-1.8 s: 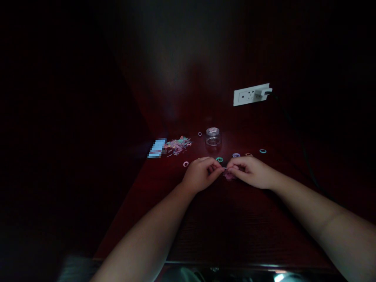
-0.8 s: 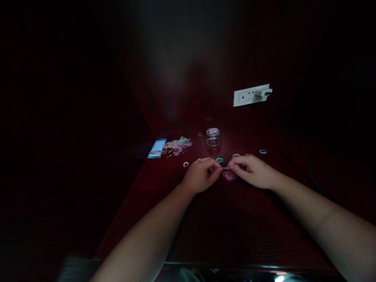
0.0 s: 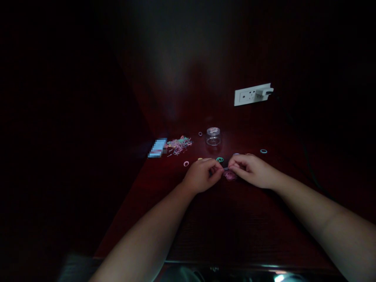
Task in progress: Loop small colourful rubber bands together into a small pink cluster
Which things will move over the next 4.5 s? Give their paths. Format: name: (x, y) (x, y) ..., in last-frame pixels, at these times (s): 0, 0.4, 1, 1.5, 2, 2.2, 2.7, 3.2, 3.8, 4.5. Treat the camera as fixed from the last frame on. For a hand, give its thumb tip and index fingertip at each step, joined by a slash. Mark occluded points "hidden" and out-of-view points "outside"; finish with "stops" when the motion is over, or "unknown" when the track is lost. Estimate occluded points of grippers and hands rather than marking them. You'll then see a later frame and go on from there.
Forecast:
small purple paper clip: (226, 168) (226, 169) (227, 169) (228, 167) (254, 159) (256, 163) (258, 167) hidden hidden hidden
left hand: (222, 171)/(222, 173) (221, 171)/(221, 174) (223, 172)/(223, 174) (223, 171)/(222, 174) (221, 171)/(220, 174) (221, 171)/(220, 174) (220, 171)/(219, 173) (213, 165)/(213, 167) (172, 161)/(169, 153) (176, 152)/(176, 150)
right hand: (228, 168)/(232, 173) (230, 169)/(234, 173) (229, 170)/(233, 174) (231, 168)/(234, 172) (259, 159)/(258, 161) (260, 161)/(259, 164) (262, 165)/(260, 167) (261, 156)/(258, 158) (258, 146)/(255, 148) (253, 147)/(250, 150)

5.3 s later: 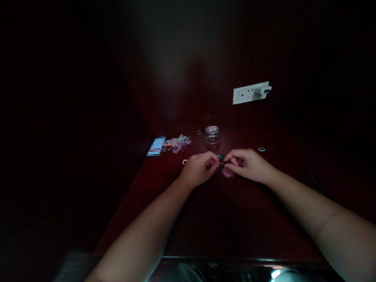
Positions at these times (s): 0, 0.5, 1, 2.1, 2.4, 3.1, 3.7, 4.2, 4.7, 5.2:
right hand: (225, 166)/(225, 164) (225, 166)/(226, 167) (226, 165)/(229, 168) (229, 167)/(232, 169) (228, 167)/(231, 169) (226, 167)/(227, 169) stops

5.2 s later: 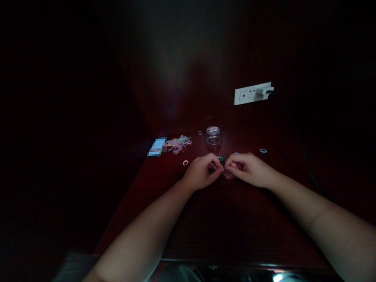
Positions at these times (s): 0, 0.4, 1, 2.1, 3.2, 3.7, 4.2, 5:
small purple paper clip: (224, 168) (224, 168) (225, 171) (223, 167) (226, 169) (226, 167) (225, 167) (258, 164)
right hand: (227, 168)/(228, 172) (226, 170)/(229, 174) (226, 170)/(228, 173) (229, 167)/(234, 171) (225, 170)/(225, 173) (223, 168)/(226, 172) (227, 168)/(229, 172) (261, 163)/(261, 166)

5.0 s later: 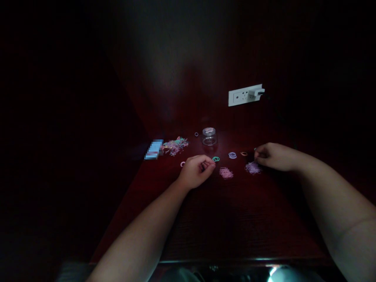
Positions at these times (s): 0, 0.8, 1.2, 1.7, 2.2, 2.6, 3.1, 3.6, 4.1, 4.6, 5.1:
small yellow paper clip: hidden hidden hidden hidden hidden hidden hidden (172, 153) (221, 159) (221, 162) (221, 166)
left hand: (214, 166)/(214, 167) (213, 165)/(213, 166) (206, 161)/(206, 161) (188, 151)/(189, 153) (166, 155)/(168, 150) (169, 159)/(171, 154) (170, 159)/(173, 156) (172, 154)/(172, 151) (214, 164)/(221, 160) (217, 166)/(220, 157) (217, 166)/(219, 165)
right hand: (257, 161)/(257, 164) (251, 157)/(252, 160) (250, 164)/(251, 167) (248, 161)/(249, 164) (248, 149)/(248, 156) (246, 147)/(248, 153) (245, 148)/(246, 154) (244, 149)/(247, 154) (223, 165)/(223, 164) (223, 165)/(226, 169) (224, 168)/(225, 171)

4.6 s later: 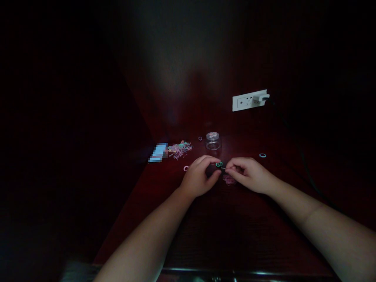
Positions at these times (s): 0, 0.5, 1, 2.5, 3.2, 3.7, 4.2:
left hand: (219, 172)/(222, 163) (219, 172)/(221, 171) (220, 173)/(221, 172) (219, 173)/(219, 174) (220, 173)/(220, 176) (220, 176)/(221, 176) (214, 172)/(216, 173)

